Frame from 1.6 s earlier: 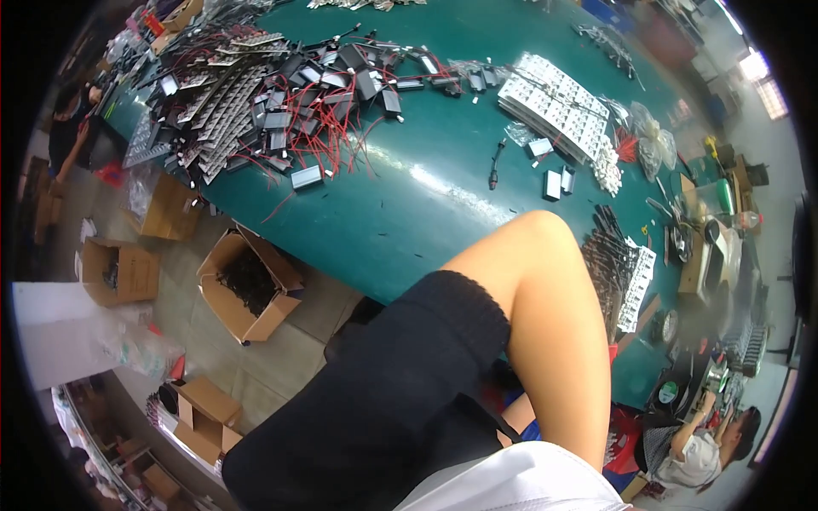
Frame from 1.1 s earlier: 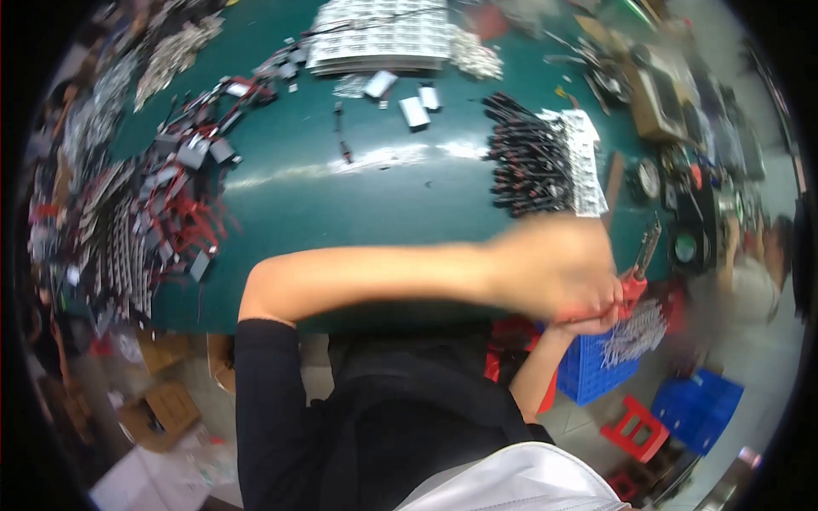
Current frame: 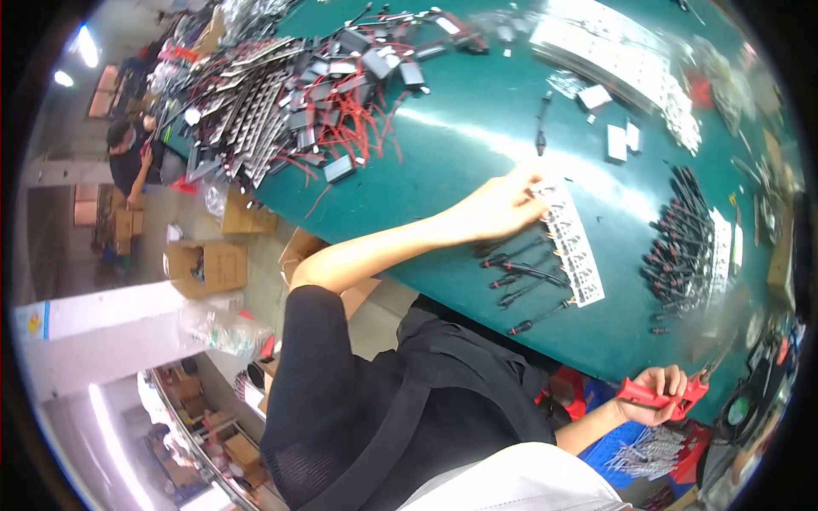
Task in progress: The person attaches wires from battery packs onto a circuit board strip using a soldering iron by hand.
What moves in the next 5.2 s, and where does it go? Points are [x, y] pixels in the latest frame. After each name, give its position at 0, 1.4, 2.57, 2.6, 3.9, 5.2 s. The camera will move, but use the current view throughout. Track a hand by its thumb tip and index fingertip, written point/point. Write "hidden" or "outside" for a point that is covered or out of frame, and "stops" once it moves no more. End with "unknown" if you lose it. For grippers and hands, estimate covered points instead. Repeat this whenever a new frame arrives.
red soldering gun: [684, 396] [621, 318] [578, 316] [578, 316] [584, 314] [584, 314]
battery pack with red wire: hidden [455, 121] [455, 138] stops
left hand: [542, 196]/[541, 181] [494, 193]/[510, 187] [515, 203]/[534, 195] [515, 203]/[534, 195] [514, 205]/[535, 194] [517, 197]/[529, 189]
right hand: [669, 409]/[699, 374] [600, 328]/[627, 276] [542, 325]/[584, 284] [542, 325]/[583, 284] [551, 320]/[589, 283] [552, 318]/[589, 278]

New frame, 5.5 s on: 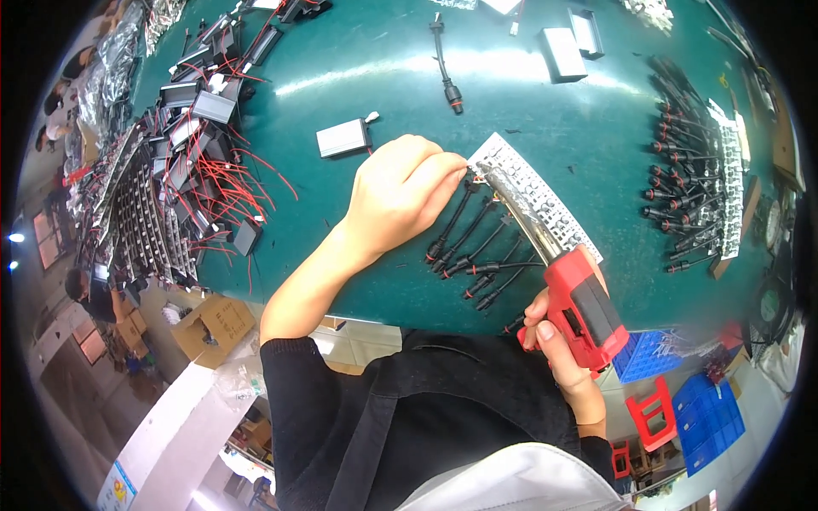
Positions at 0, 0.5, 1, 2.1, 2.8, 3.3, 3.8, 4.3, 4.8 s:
red soldering gun: [579, 299] [583, 304] [603, 298] [618, 314] [592, 317] [593, 317] [583, 309] [597, 312] [603, 315]
battery pack with red wire: hidden hidden hidden [292, 159] [345, 187] stops
left hand: [455, 172]/[456, 165] [455, 170]/[458, 161] [456, 169]/[455, 160] [237, 104]/[254, 70] [463, 200]/[489, 186] [464, 205]/[488, 189] [462, 201]/[481, 186] [466, 195]/[482, 184] [457, 187]/[464, 173]
right hand: [537, 323]/[566, 249] [540, 325]/[576, 248] [568, 326]/[600, 249] [588, 340]/[616, 262] [557, 341]/[589, 265] [557, 341]/[586, 268] [547, 333]/[574, 260] [559, 338]/[590, 261] [566, 339]/[596, 263]

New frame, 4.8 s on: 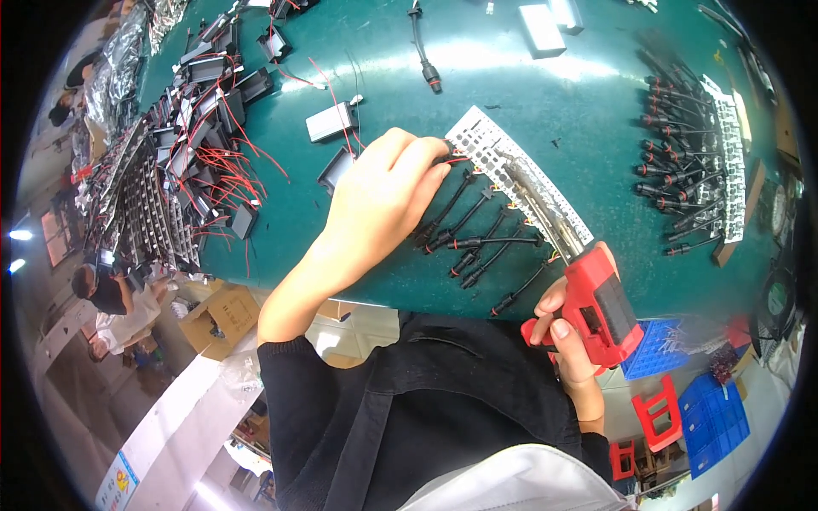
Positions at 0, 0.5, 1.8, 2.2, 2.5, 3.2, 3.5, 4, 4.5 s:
red soldering gun: [596, 296] [585, 299] [620, 295] [633, 291] [629, 295] [642, 298] [642, 300] [657, 308] [659, 306]
battery pack with red wire: [336, 170] [336, 172] [346, 170] [347, 174] [347, 174] [347, 174] [336, 108] [375, 118] [375, 118]
loose red wire with white plug: hidden hidden hidden hidden hidden [266, 231] [265, 191] [267, 131] [273, 83]
left hand: [439, 165]/[444, 150] [458, 165]/[452, 164] [464, 164]/[459, 159] [370, 84]/[345, 78] [389, 81]/[359, 67] [225, 140]/[249, 109] [344, 125]/[325, 91] [420, 59]/[405, 33] outside
right hand: [555, 321]/[589, 242] [545, 321]/[578, 243] [589, 321]/[611, 238] [601, 319]/[634, 230] [597, 323]/[627, 237] [610, 323]/[642, 239] [612, 325]/[639, 247] [624, 331]/[656, 248] [630, 332]/[658, 251]

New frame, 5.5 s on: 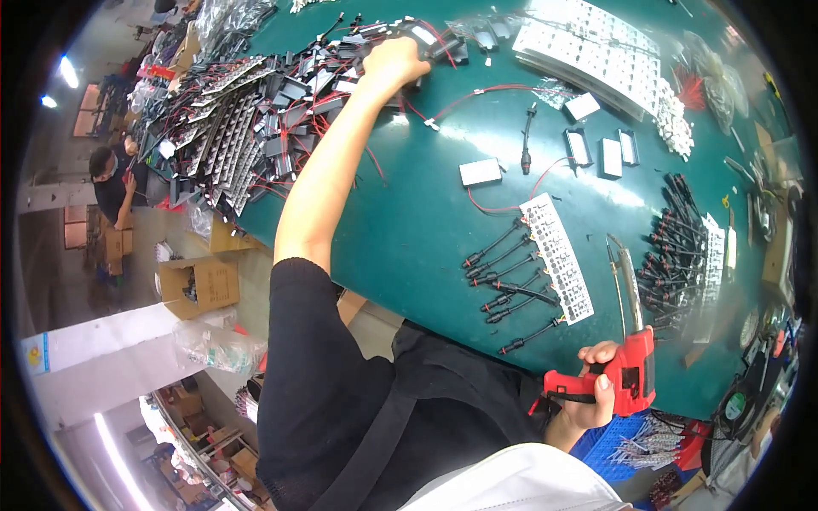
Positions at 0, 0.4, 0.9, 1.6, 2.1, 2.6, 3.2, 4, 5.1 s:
red soldering gun: [630, 365] [628, 372] [606, 369] [580, 366] [578, 365] [579, 366] [595, 369] [579, 364] [576, 358]
battery pack with red wire: hidden [427, 100] [448, 208] [448, 221] stops
left hand: [423, 66]/[411, 61] [407, 53]/[411, 53] [515, 233]/[526, 224] [527, 250]/[530, 242] [527, 251]/[528, 243] [529, 250]/[528, 244] [526, 252]/[530, 243] stops
right hand: [603, 383]/[624, 334] [602, 387]/[634, 333] [582, 379]/[610, 330] [550, 372]/[586, 331] [545, 374]/[585, 329] [547, 376]/[580, 331] [567, 374]/[601, 334] [546, 371]/[583, 327] [547, 365]/[578, 322]

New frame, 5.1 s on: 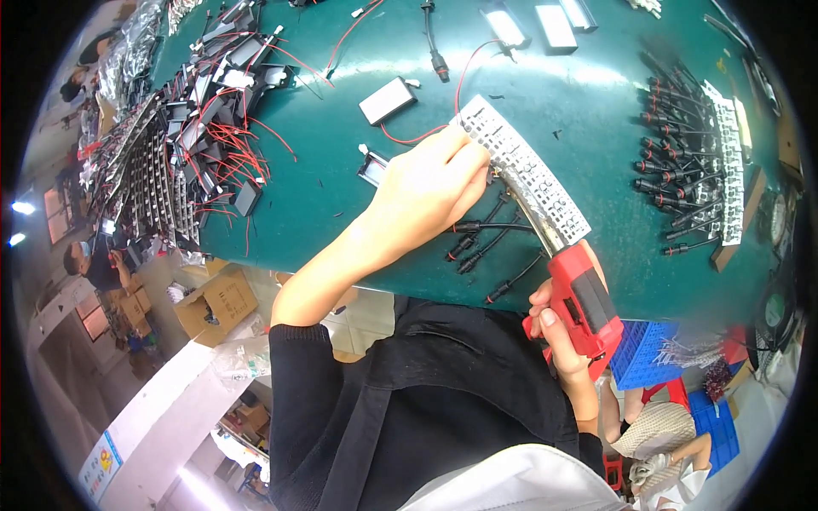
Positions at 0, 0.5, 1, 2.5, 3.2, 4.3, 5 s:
red soldering gun: [580, 291] [601, 299] [613, 299] [628, 317] [599, 317] stops
left hand: [481, 168]/[483, 160] [481, 170]/[482, 159] [350, 26]/[342, 17] [331, 52]/[344, 23] [481, 191]/[493, 183] stops
right hand: [545, 308]/[574, 245] [563, 316]/[597, 246] [578, 317]/[607, 254] [593, 331]/[638, 266] [562, 334]/[595, 270] stops

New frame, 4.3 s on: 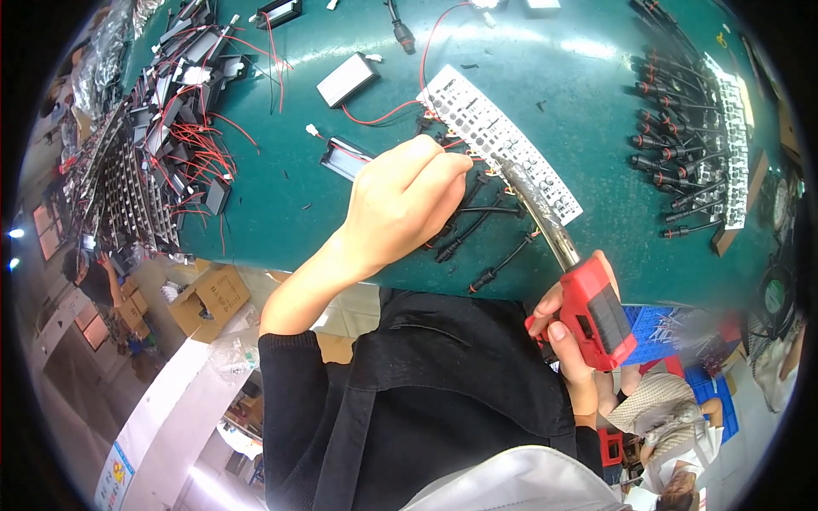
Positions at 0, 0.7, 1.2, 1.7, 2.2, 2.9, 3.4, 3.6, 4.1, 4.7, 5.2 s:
red soldering gun: [593, 304] [594, 306] [594, 309] [591, 309] [588, 307] [615, 307] [621, 297] [629, 302] [629, 315] stops
battery pack with red wire: hidden hidden hidden hidden hidden hidden hidden hidden hidden [270, 137] [307, 148]
left hand: [452, 171]/[464, 162] [453, 170]/[466, 160] [462, 167]/[470, 158] [461, 170]/[463, 165] [463, 171]/[462, 168] [464, 168]/[458, 170] [458, 166]/[457, 158] [305, 69]/[326, 50] [212, 15]/outside [126, 105]/[137, 62] [301, 87]/[307, 68]
right hand: [550, 322]/[588, 249] [550, 325]/[591, 250] [552, 328]/[592, 255] [550, 326]/[585, 255] [547, 323]/[582, 253] [568, 327]/[614, 248] [586, 319]/[630, 242] [596, 322]/[639, 247] [593, 330]/[626, 263] [600, 333]/[612, 282] [597, 332]/[620, 267]

